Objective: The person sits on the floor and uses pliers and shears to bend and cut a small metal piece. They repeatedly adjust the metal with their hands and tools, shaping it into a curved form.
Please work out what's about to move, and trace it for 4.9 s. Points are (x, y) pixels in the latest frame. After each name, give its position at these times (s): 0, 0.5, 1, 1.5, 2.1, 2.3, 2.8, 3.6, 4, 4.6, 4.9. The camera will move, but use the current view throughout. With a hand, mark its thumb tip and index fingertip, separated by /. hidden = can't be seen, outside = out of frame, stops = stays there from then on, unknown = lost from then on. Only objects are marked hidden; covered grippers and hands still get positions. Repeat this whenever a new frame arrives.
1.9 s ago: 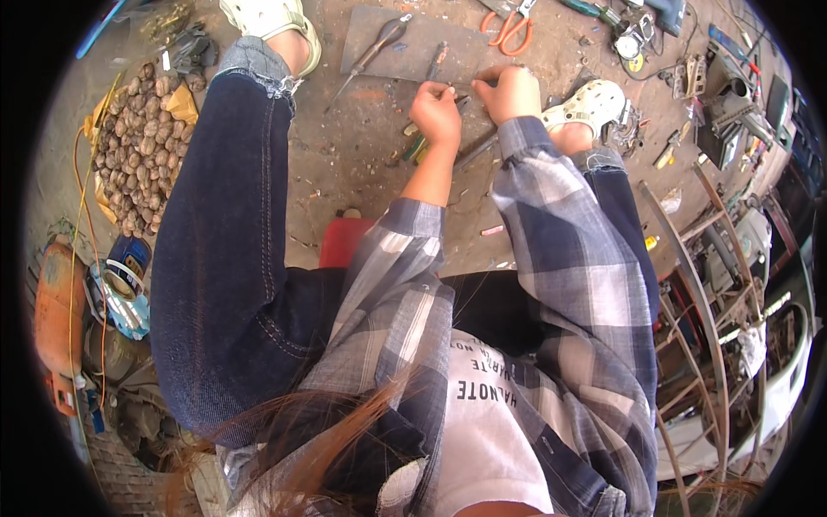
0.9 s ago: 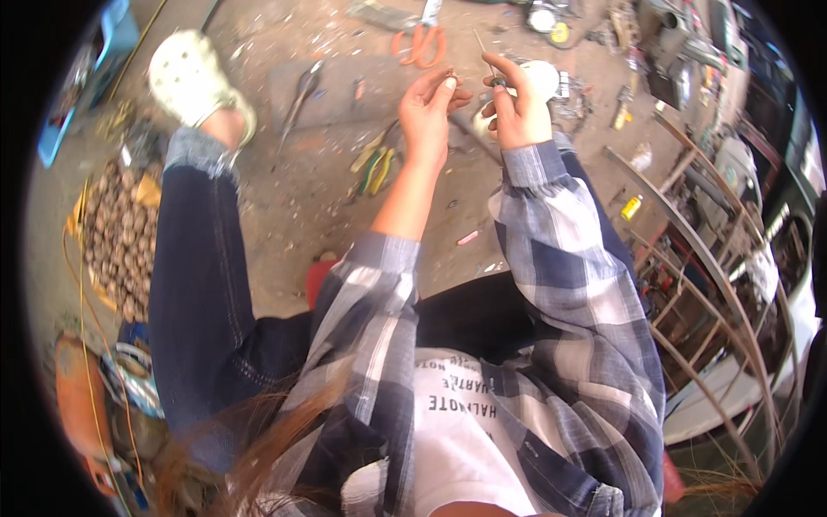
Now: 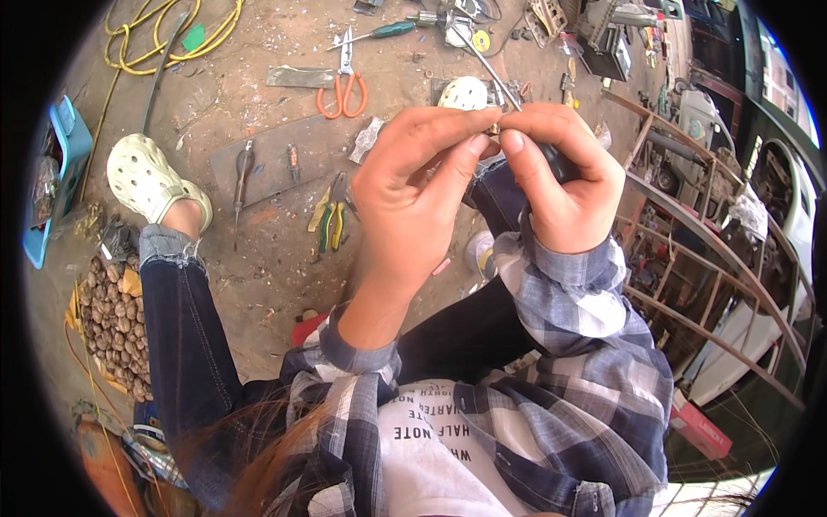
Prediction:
small curved copper piece: (494, 131) (488, 132) (496, 134) (475, 126) (484, 125) (485, 126) (485, 127) (485, 131) (481, 128) (483, 131) (474, 101)
small green-handled screwdriver: (514, 103) (510, 104) (508, 98) (500, 97) (500, 99) (496, 99) (487, 100) (499, 97) (500, 100) (499, 99) (464, 64)
left hand: (476, 143)/(483, 113) (472, 142)/(458, 106) (478, 147)/(455, 110) (463, 135)/(437, 104) (462, 139)/(433, 96) (463, 141)/(434, 98) (459, 138)/(456, 115) (472, 144)/(464, 113) (470, 138)/(466, 115) (466, 148)/(466, 129) (463, 122)/(458, 101)
right hand: (509, 143)/(508, 125) (509, 139)/(506, 126) (512, 135)/(506, 122) (491, 144)/(492, 122) (497, 140)/(495, 123) (493, 141)/(489, 125) (491, 140)/(485, 128) (495, 142)/(492, 118) (497, 144)/(494, 121) (495, 136)/(493, 119) (479, 105)/(462, 87)

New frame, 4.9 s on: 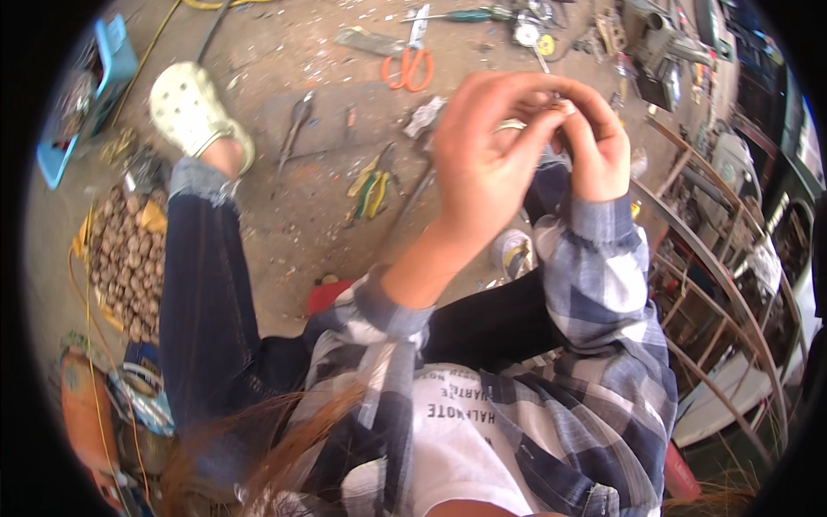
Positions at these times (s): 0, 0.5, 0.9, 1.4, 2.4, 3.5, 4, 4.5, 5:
small curved copper piece: (560, 101) (505, 79) (462, 66) (411, 55) (558, 440) hidden hidden hidden (467, 379)
orange-handled shears: (412, 54) (412, 54) (412, 54) (420, 44) (603, 497) (551, 463) (536, 426) (518, 401) (539, 415)
small green-handled screwdriver: (544, 65) (466, 55) stops
left hand: (551, 117)/(553, 97) (631, 204)/(647, 197) (551, 134)/(550, 114) (408, 63)/(391, 45) (538, 449)/(545, 454) (480, 452)/(475, 448) (426, 388)/(422, 373) (425, 388)/(422, 380) (453, 395)/(457, 379)
right hand: (559, 106)/(547, 85) (390, 182)/(402, 182) (372, 179)/(386, 179) (404, 80)/(416, 77) (526, 409)/(585, 374) (495, 382)/(536, 361) (469, 364)/(517, 323) (460, 348)/(489, 302) (468, 371)/(485, 327)

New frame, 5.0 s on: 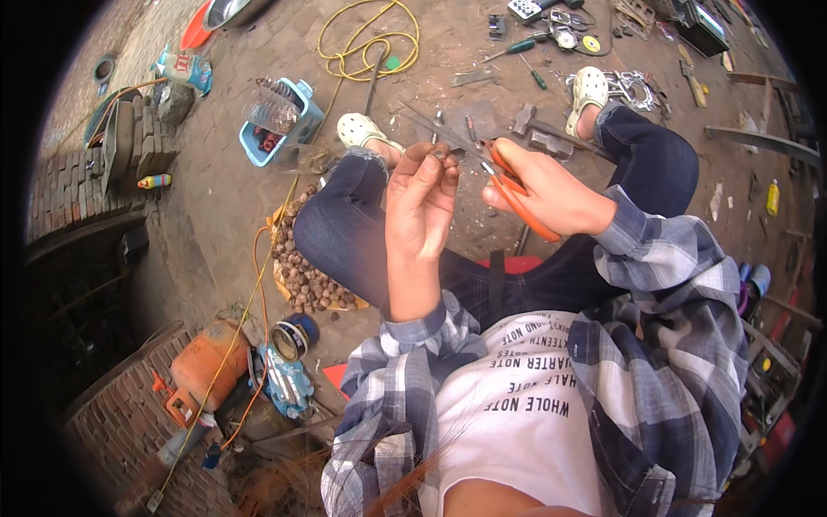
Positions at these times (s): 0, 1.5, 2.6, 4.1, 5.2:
orange-handled shears: (483, 156) (488, 175) (484, 164) (489, 163) (490, 177)
left hand: (431, 161)/(430, 145) (430, 171)/(422, 156) (429, 162)/(416, 156) (439, 162)/(430, 146) (433, 172)/(426, 149)
right hand: (485, 201)/(504, 173) (500, 205)/(513, 166) (481, 204)/(501, 148) (481, 202)/(503, 174) (490, 215)/(512, 164)

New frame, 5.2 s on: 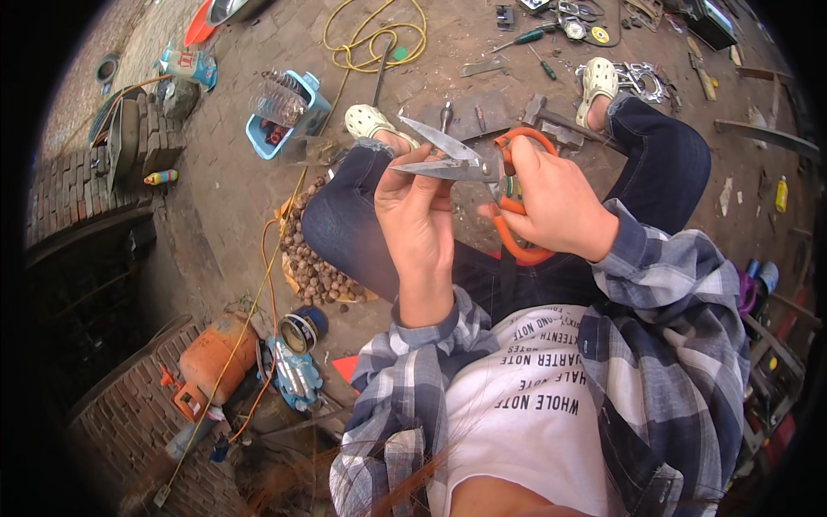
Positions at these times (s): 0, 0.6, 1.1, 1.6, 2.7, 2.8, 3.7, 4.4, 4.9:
orange-handled shears: (488, 172) (494, 171) (492, 162) (485, 163) (487, 166) (487, 166) (487, 170) (493, 154) (491, 158)
left hand: (427, 168)/(421, 145) (434, 162)/(426, 139) (443, 162)/(425, 138) (442, 160)/(426, 143) (442, 165)/(434, 158) (443, 166)/(436, 158) (450, 164)/(440, 157) (442, 159)/(437, 144) (440, 167)/(431, 150)
right hand: (488, 211)/(512, 159) (496, 200)/(513, 164) (491, 203)/(514, 145) (484, 209)/(509, 151) (486, 219)/(509, 155) (485, 223)/(508, 158) (492, 203)/(507, 162) (492, 196)/(513, 135) (491, 197)/(515, 144)

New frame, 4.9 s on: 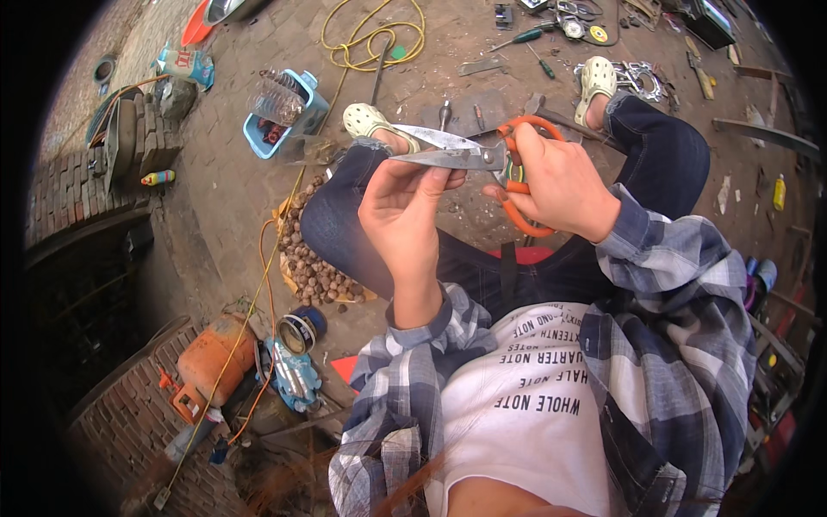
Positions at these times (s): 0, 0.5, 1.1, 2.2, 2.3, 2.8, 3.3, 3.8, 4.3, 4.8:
orange-handled shears: (491, 159) (492, 153) (490, 165) (473, 160) (473, 159) (470, 165) (467, 170) (472, 153) stops
left hand: (439, 168)/(430, 151) (437, 165)/(429, 146) (441, 172)/(435, 157) (438, 162)/(420, 149) (437, 163)/(418, 150) (433, 166)/(422, 154) (431, 166)/(416, 153) stops
right hand: (490, 198)/(516, 144) (491, 192)/(514, 130) (493, 198)/(518, 150) (472, 204)/(489, 143) (470, 205)/(488, 143) (466, 215)/(484, 156) (472, 206)/(491, 169) (469, 197)/(490, 134) (475, 203)/(496, 145) (475, 194)/(498, 151)

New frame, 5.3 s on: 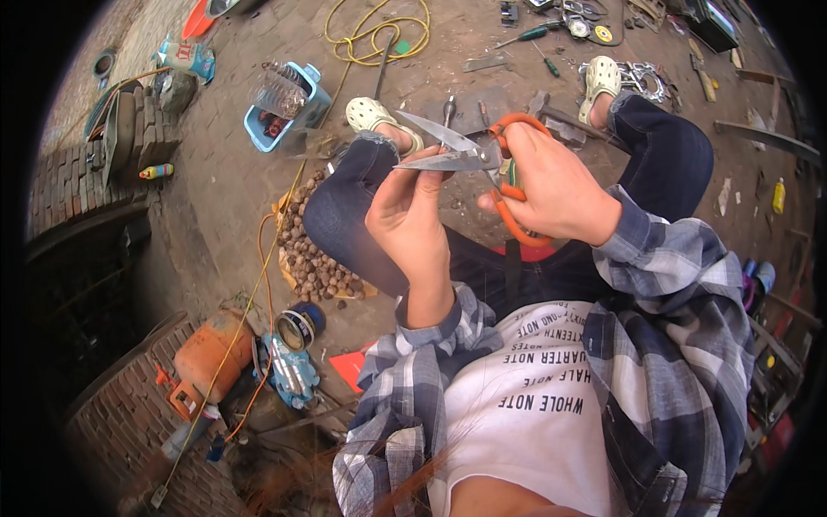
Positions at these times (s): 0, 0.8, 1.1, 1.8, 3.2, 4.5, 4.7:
orange-handled shears: (487, 159) (481, 156) (479, 161) (480, 174) (483, 166) (485, 159) (481, 159)
right hand: (488, 203)/(506, 143) (484, 203)/(499, 140) (487, 208)/(500, 140) (481, 212)/(504, 161) (482, 210)/(499, 151) (476, 201)/(498, 158) (480, 205)/(498, 148)

